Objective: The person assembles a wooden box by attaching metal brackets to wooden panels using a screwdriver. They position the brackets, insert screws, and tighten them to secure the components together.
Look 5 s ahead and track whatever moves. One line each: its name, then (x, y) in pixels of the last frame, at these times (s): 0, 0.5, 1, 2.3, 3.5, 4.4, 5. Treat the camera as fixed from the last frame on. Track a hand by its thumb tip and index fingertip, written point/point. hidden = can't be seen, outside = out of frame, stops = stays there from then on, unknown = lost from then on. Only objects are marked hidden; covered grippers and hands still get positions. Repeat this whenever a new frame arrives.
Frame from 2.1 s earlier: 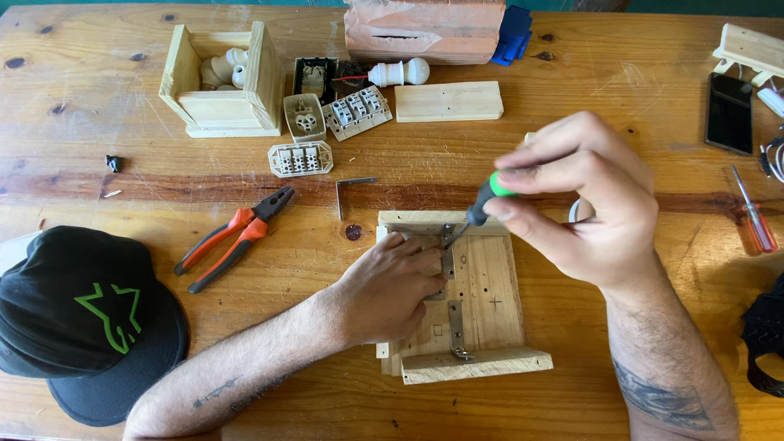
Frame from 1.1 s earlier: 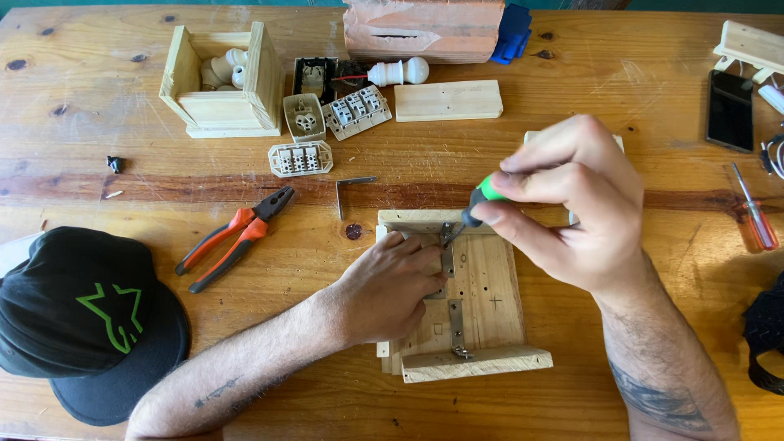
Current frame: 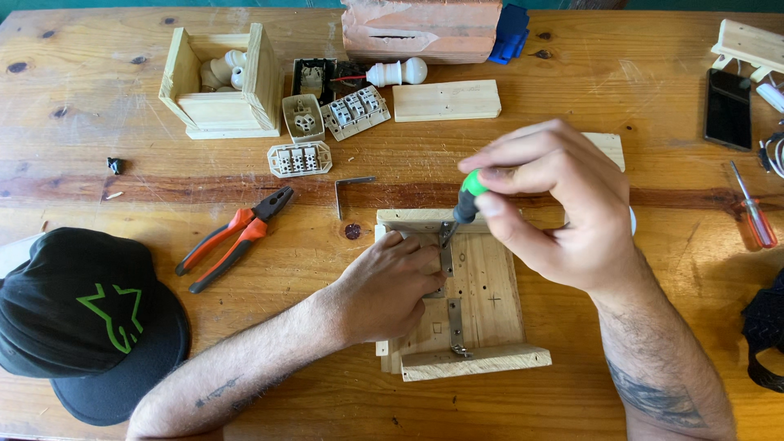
green and black screwdriver: (466, 205) (466, 206) (470, 204) (476, 207) (601, 174) (625, 203) (605, 204)
right hand: (480, 190)/(487, 187) (487, 195)/(489, 191) (469, 194)/(501, 184) (472, 201)/(505, 185) (569, 185)/(576, 184) (610, 228)/(604, 222) (575, 214)/(567, 209)

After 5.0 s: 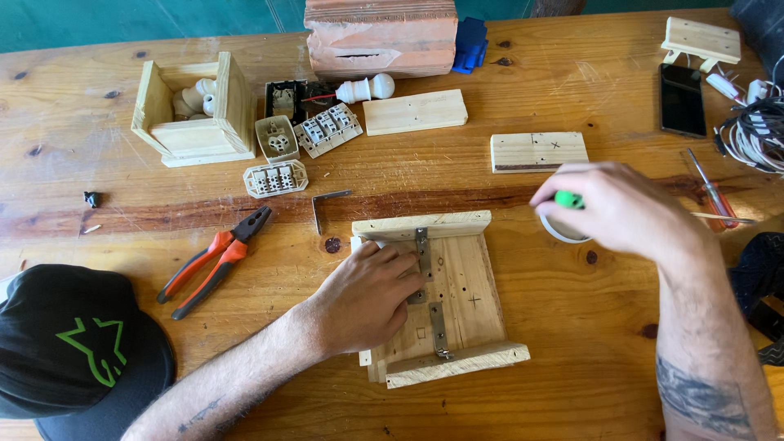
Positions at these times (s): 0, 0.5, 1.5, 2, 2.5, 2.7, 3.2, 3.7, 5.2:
green and black screwdriver: (570, 200) (457, 268) (542, 255) (503, 241) (493, 235) (489, 236) (492, 233) (492, 236) (443, 232)
right hand: (543, 212)/(536, 207) (446, 268)/(436, 268) (488, 272)/(499, 285) (529, 189)/(517, 256) (518, 183)/(507, 244) (512, 184)/(504, 244) (520, 181)/(506, 241) (515, 185)/(499, 238) (438, 252)/(448, 205)

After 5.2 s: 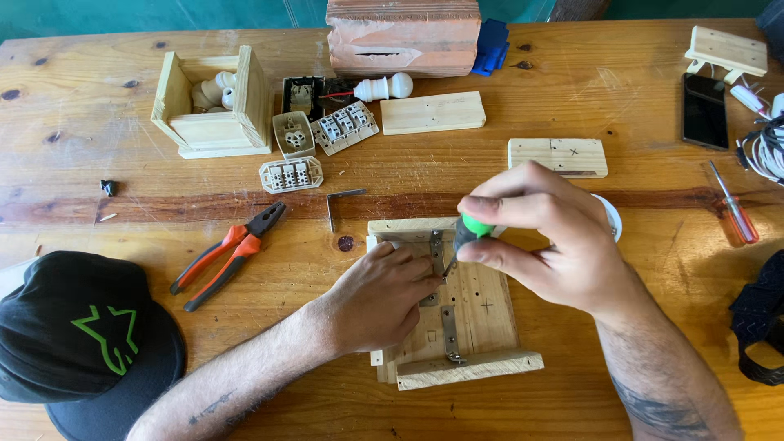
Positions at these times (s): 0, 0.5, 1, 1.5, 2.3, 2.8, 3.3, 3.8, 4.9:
right hand: (460, 256)/(473, 209) (504, 221)/(514, 216) (466, 244)/(489, 225) (464, 260)/(484, 237) (478, 246)/(483, 243) (466, 254)/(490, 231) (471, 248)/(479, 228) (487, 245)/(473, 236) (459, 259)/(485, 233)

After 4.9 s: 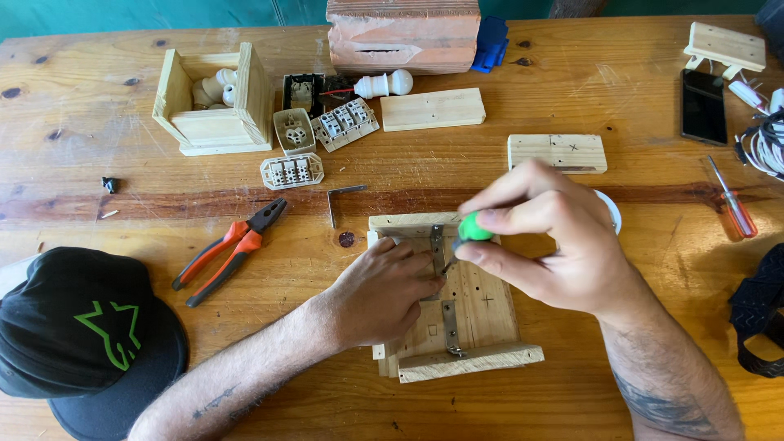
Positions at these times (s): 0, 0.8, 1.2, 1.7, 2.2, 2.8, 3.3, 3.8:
right hand: (460, 251)/(486, 225) (486, 240)/(500, 230) (484, 242)/(491, 229) (485, 247)/(499, 228) (472, 248)/(499, 221) (476, 251)/(488, 233) (494, 242)/(502, 234) (489, 244)/(492, 222)

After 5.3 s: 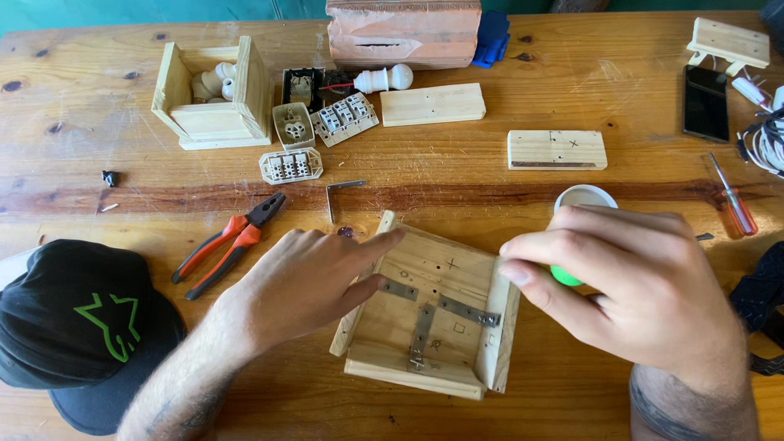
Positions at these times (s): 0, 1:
green and black screwdriver: (567, 274) (577, 236)
three-sided wooden box assembly with metal brackets: (429, 309) (430, 328)
left hand: (379, 279)/(400, 230) (393, 301)/(402, 292)
right hand: (511, 263)/(522, 260) (558, 242)/(567, 238)

